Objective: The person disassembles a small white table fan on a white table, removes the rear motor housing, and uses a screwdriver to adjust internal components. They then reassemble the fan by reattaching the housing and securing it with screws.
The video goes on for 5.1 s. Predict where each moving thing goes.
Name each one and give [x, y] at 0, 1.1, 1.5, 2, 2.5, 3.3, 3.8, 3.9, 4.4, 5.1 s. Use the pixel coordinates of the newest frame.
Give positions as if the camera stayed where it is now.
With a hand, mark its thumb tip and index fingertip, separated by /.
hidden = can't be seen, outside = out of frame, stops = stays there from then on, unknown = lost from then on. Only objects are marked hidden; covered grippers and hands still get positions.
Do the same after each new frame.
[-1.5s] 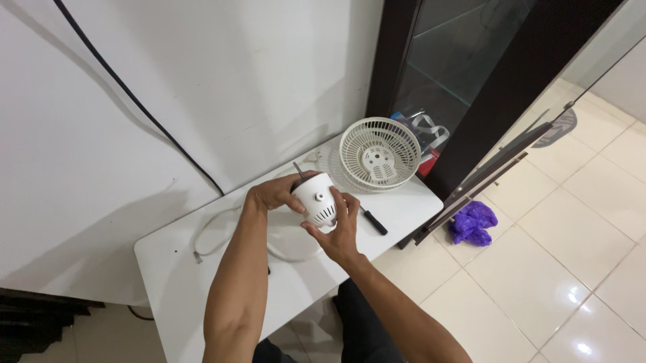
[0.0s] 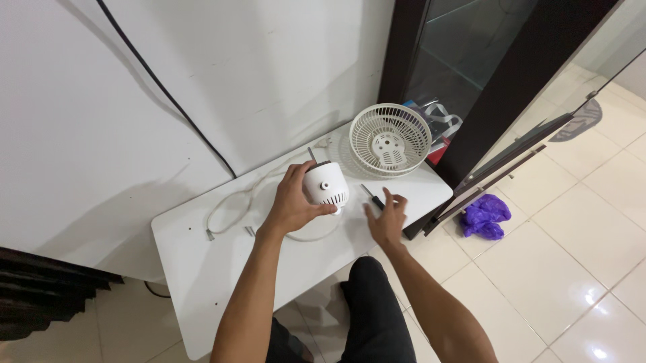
black-handled screwdriver: [376, 201] [398, 163] [360, 169] [350, 174] [345, 175] [355, 178] [352, 182] stops
left hand: [335, 211]/[314, 162] [334, 211]/[326, 182] [334, 211]/[326, 182] [336, 210]/[328, 183] [337, 210]/[328, 183] [340, 195]/[336, 185] [331, 193]/[336, 184] stops
right hand: [363, 207]/[385, 187] [408, 158]/[401, 153] [370, 164]/[368, 151] [356, 173]/[353, 161] [344, 174]/[350, 165] [368, 162]/[364, 166] [368, 159]/[356, 174] [367, 159]/[357, 176] [362, 165]/[361, 182] [358, 164]/[350, 175]

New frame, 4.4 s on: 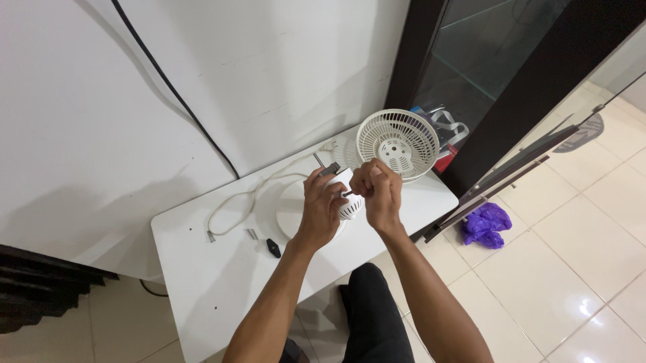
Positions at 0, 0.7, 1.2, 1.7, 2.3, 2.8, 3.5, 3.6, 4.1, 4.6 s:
white table fan body: [338, 195] [340, 196] [340, 196] [339, 196] [341, 196] [340, 194] [347, 195] [348, 199] stops
black-handled screwdriver: [361, 189] [361, 186] [367, 182] [364, 184] [365, 183] [367, 181] [367, 180] [367, 180] [374, 177] [378, 176]
left hand: [339, 199]/[345, 187] [343, 198]/[345, 187] [343, 197]/[345, 188] [337, 199]/[344, 188] [344, 197]/[345, 189] [345, 197]/[344, 188] [349, 193]/[352, 177] [359, 189]/[361, 171] [370, 186]/[374, 175] [370, 182]/[379, 167]
right hand: [376, 170]/[374, 187] [374, 169]/[363, 179] [369, 178]/[378, 163] [366, 185]/[372, 169] [366, 182]/[366, 158] [371, 181]/[374, 163] [376, 180]/[373, 160] [376, 181]/[372, 161] [374, 179]/[381, 157] [381, 181]/[386, 158]

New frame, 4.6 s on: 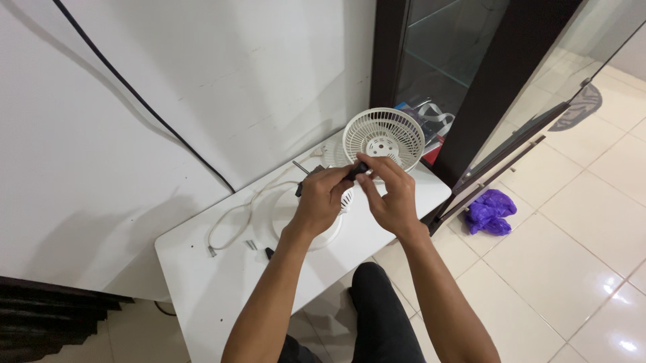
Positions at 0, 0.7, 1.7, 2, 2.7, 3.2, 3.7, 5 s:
right hand: [358, 176]/[359, 153] [364, 175]/[368, 156] [364, 176]/[371, 158] [358, 177]/[368, 158] [364, 173]/[367, 150] stops

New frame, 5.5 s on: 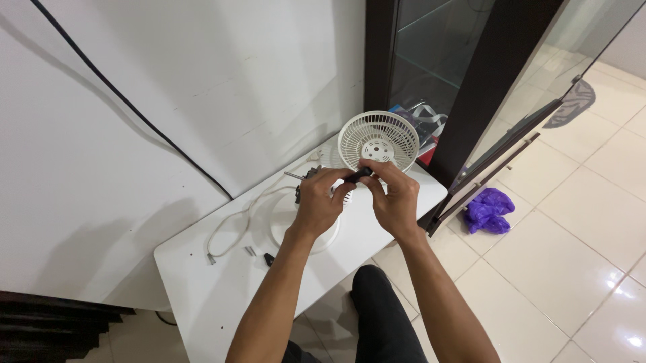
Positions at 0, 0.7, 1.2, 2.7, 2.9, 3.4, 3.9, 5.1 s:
black-handled screwdriver: [355, 176] [364, 175] [346, 181] [407, 201] [404, 197] [399, 191] [394, 191] [394, 191]
left hand: [350, 184]/[351, 172] [355, 183]/[359, 167] [322, 178]/[317, 166] [386, 216]/[385, 215] [385, 213]/[384, 213] [383, 206]/[381, 206] [376, 214]/[373, 208] [284, 204]/[284, 202]
right hand: [362, 178]/[361, 158] [379, 172]/[380, 154] [371, 188]/[373, 176] [418, 200]/[423, 190] [412, 197]/[417, 187] [407, 193]/[417, 180] [404, 204]/[412, 194] [348, 201]/[354, 187]

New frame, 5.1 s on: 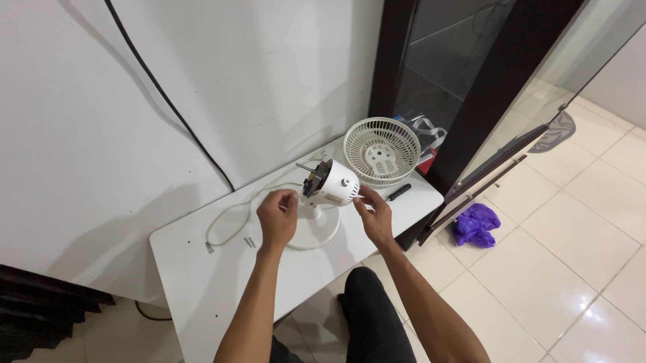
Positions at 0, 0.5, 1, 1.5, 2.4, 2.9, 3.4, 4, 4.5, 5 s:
white table fan body: [329, 191] [332, 188] [330, 187] [330, 186] [331, 183] [334, 186] [334, 181] [328, 174] [318, 172] [317, 175]
left hand: [295, 196]/[294, 195] [306, 171]/[300, 159] [315, 176]/[305, 166] [315, 182]/[307, 166] [318, 194]/[314, 167] [304, 189]/[315, 172] [316, 180]/[321, 156] [310, 176]/[314, 153] [309, 172]/[298, 156] [313, 177]/[293, 159]
right hand: [355, 199]/[360, 186] [348, 199]/[359, 177] [348, 195]/[359, 175] [348, 193]/[357, 173] [353, 187]/[357, 174] [314, 204]/[363, 185] [309, 192]/[363, 181] [316, 190]/[357, 167] [322, 185]/[344, 148] [328, 185]/[334, 149]

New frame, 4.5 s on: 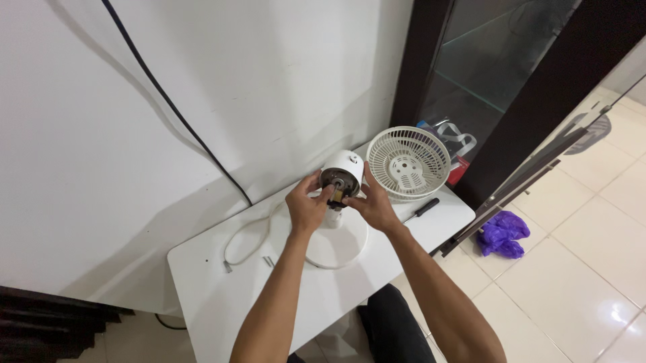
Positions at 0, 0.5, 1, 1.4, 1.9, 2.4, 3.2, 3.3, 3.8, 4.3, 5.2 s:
left hand: [331, 188]/[320, 170] [336, 193]/[315, 174] [336, 192]/[319, 171] [329, 188]/[318, 171] [330, 189]/[317, 174] [330, 189]/[318, 171] [306, 211]/[302, 199] [306, 217]/[304, 206] [297, 257]/[299, 253] [288, 289]/[287, 282] [275, 301]/[274, 298]
right hand: [344, 201]/[367, 161] [351, 200]/[357, 162] [351, 200]/[357, 165] [349, 195]/[357, 166] [349, 195]/[357, 167] [350, 193]/[357, 166] [367, 213]/[374, 195] [366, 219]/[371, 206] [347, 266]/[346, 264] [324, 295]/[325, 291] [294, 290]/[303, 272]

